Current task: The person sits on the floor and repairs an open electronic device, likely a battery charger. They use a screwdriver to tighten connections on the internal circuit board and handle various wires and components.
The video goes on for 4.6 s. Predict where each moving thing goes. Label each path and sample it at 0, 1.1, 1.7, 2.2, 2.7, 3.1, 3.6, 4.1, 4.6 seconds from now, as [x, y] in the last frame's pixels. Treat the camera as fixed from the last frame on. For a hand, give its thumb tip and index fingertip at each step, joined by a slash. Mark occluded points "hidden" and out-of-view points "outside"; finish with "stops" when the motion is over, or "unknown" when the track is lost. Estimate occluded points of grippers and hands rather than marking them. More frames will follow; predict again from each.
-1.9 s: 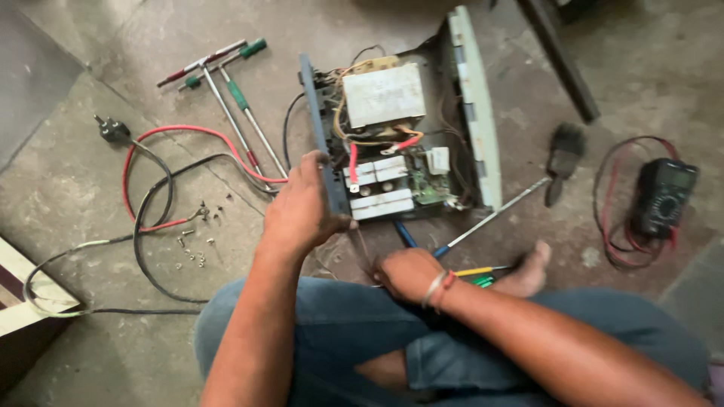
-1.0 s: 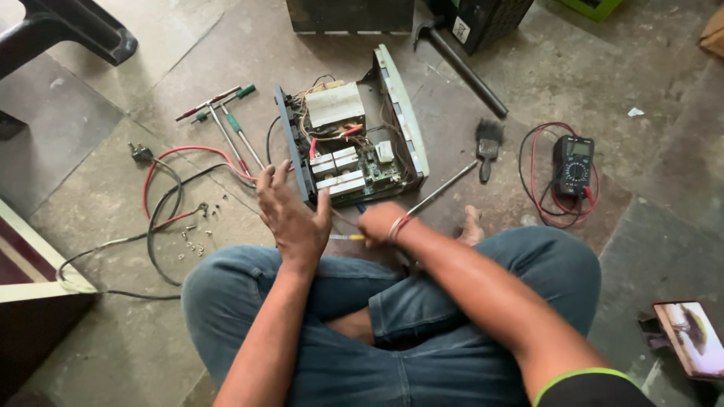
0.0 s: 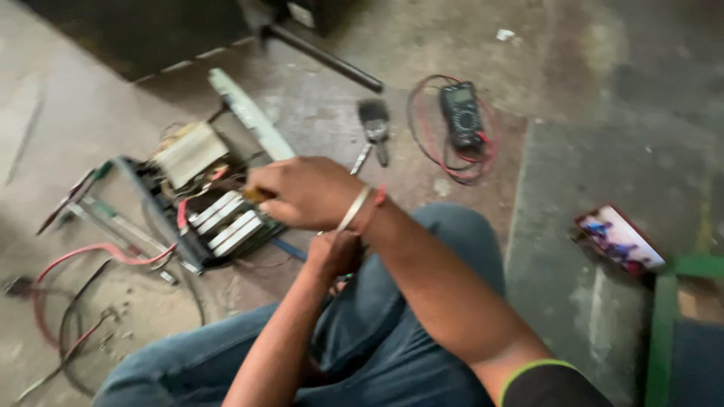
green screwdriver handle: hidden [212, 258] [149, 272] [140, 271] [145, 270] [154, 275] [189, 187] [185, 208] [202, 239]
yellow screwdriver shaft: [256, 194] [355, 191] [332, 237] [332, 247] [210, 265] [211, 266] [246, 193] [240, 214] [200, 270]
left hand: [361, 246]/[364, 234] [210, 263]/[214, 246] [139, 273]/[137, 255] [127, 274]/[136, 261] [160, 270]/[160, 256] [182, 271]/[180, 256] [324, 264]/[309, 257] [341, 284]/[331, 263] [237, 286]/[231, 264]
right hand: [268, 205]/[261, 193] [248, 249]/[221, 249] [245, 271]/[204, 271] [245, 276]/[195, 267] [220, 263]/[206, 251] [220, 268]/[206, 258] [252, 204]/[249, 189] [239, 226]/[237, 210] [200, 263]/[190, 255]

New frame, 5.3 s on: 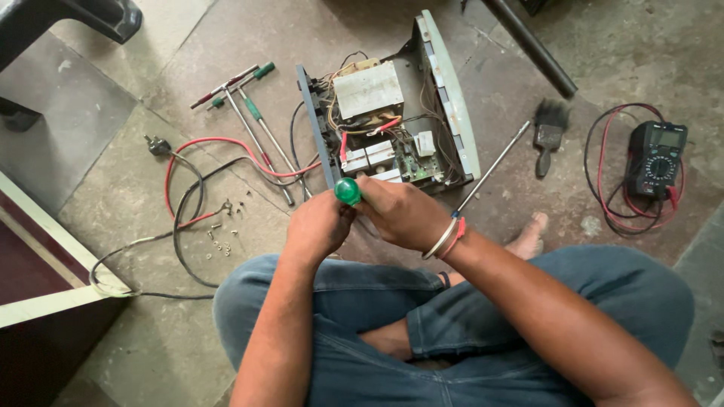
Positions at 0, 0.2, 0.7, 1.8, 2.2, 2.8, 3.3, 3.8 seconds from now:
green screwdriver handle: [347, 191] [346, 194] [348, 193] [338, 175] [333, 167] [333, 183] [333, 196] [337, 197]
left hand: [353, 211]/[346, 205] [352, 209]/[345, 204] [351, 209]/[344, 207] [350, 206]/[344, 196] stops
right hand: [355, 206]/[358, 194] [356, 210]/[356, 195] [354, 208]/[356, 195] [331, 187]/[329, 205] [320, 184]/[317, 169] [334, 182]/[305, 182] [334, 178]/[305, 194] [338, 180]/[306, 201]

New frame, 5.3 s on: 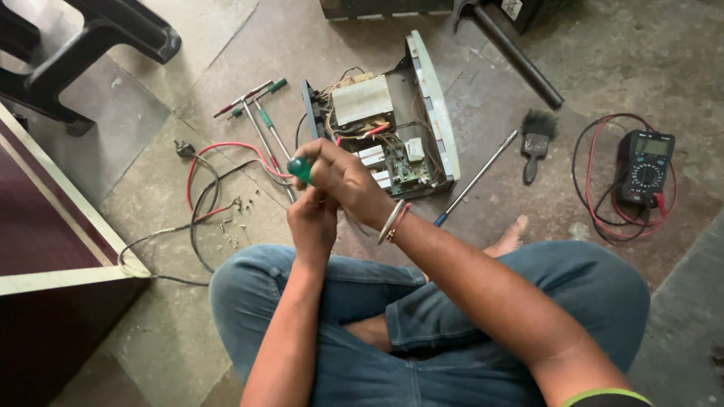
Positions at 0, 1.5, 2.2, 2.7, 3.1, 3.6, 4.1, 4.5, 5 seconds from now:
green screwdriver handle: [300, 170] [304, 165] [302, 175] [336, 148] [348, 141] [354, 142] [533, 108] [547, 106] [543, 107]
yellow screwdriver shaft: hidden hidden hidden hidden [359, 191] [365, 195] [440, 182] [433, 169] [437, 164]
left hand: [335, 195]/[333, 186] [336, 191]/[328, 185] [341, 194]/[324, 191] [360, 212]/[349, 211] [354, 206]/[342, 205] [351, 203]/[343, 204] [355, 203]/[341, 200] [351, 203]/[344, 206] [349, 199]/[343, 202]
right hand: [310, 173]/[296, 166] [313, 163]/[301, 159] [312, 158]/[294, 177] [304, 161]/[308, 150] [322, 164]/[330, 159] [327, 174]/[360, 172] [461, 133]/[457, 149] [470, 123]/[468, 139] [467, 125]/[467, 139]

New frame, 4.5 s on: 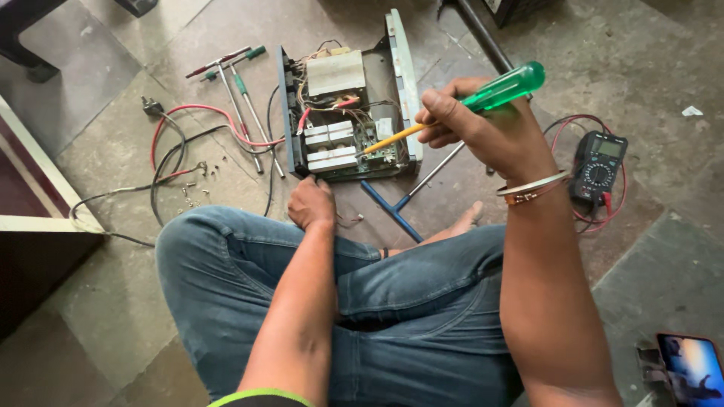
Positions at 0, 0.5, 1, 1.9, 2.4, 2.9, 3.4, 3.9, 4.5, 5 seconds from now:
green screwdriver handle: [503, 88] [501, 90] [493, 91] [437, 120] [404, 141] [409, 142] [402, 150] [394, 143] [399, 146] [412, 140]
yellow screwdriver shaft: [394, 139] [399, 136] [402, 139] [396, 159] [382, 157] [368, 155] [356, 153] [350, 156] [351, 155] [348, 144]
left hand: [322, 180]/[316, 183] [321, 175]/[315, 178] [326, 184]/[320, 184] [326, 175]/[319, 182] [340, 181]/[331, 183] [234, 156]/[226, 153] [229, 163]/[227, 161] [230, 158]/[228, 155] [233, 99]/[227, 105] [380, 162]/[386, 155]
right hand: [431, 96]/[430, 114] [429, 100]/[430, 116] [426, 99]/[428, 117] [391, 134]/[403, 142] [365, 155]/[384, 152] [368, 155]/[381, 150] [361, 161]/[373, 152] [353, 157]/[367, 151] [359, 162]/[368, 154] [368, 156]/[371, 153]

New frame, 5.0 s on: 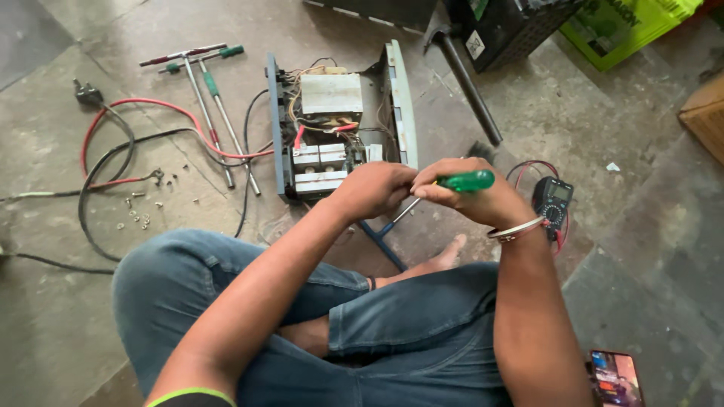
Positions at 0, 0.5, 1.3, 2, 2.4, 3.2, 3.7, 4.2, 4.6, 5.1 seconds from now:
green screwdriver handle: [467, 181] [445, 170] [457, 160] [464, 162] [466, 157] [445, 148] [443, 149] [445, 145] [452, 144] [460, 148]
yellow screwdriver shaft: [408, 182] [422, 174] [423, 172] [425, 174] [426, 173] [428, 166] [427, 166] [426, 166] [429, 168] [433, 171]
left hand: [411, 194]/[415, 186] [412, 188]/[419, 178] [417, 185]/[412, 177] stops
right hand: [418, 192]/[416, 188] [482, 146]/[452, 143] [468, 130]/[450, 160] [477, 126]/[442, 141] [487, 121]/[452, 107] [467, 135]/[446, 128] [461, 134]/[438, 131] [471, 129]/[445, 124] [481, 130]/[452, 132] [488, 129]/[452, 135]

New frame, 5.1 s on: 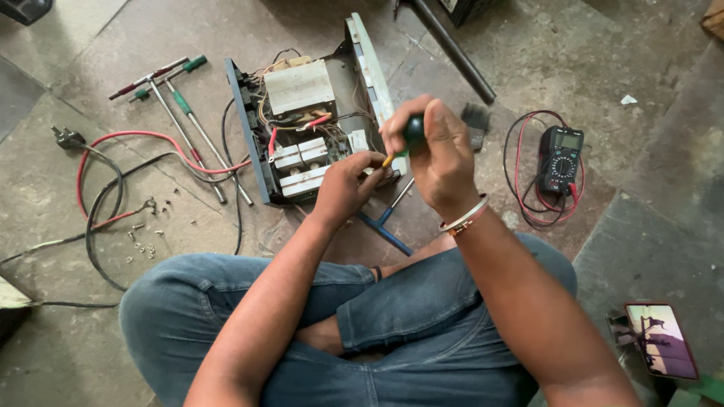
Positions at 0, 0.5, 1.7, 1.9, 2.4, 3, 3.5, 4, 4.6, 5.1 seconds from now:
green screwdriver handle: [412, 132] [417, 132] [401, 128] [423, 132] [420, 131] [420, 136] [423, 126] [407, 127] [419, 120] [431, 109]
left hand: [385, 172]/[384, 159] [385, 173]/[386, 162] [388, 165]/[386, 151] [390, 173]/[396, 154] [391, 169]/[396, 155] [393, 170]/[390, 163] [390, 164]/[389, 154] [392, 164]/[377, 156] [393, 174]/[366, 170] [374, 195]/[365, 186]
right hand: [435, 107]/[403, 118] [443, 109]/[407, 121] [413, 121]/[406, 109] [454, 104]/[413, 130] [458, 101]/[415, 117] [453, 107]/[407, 120] [474, 101]/[422, 111] [454, 106]/[415, 109] [454, 98]/[419, 106] [469, 78]/[424, 89]

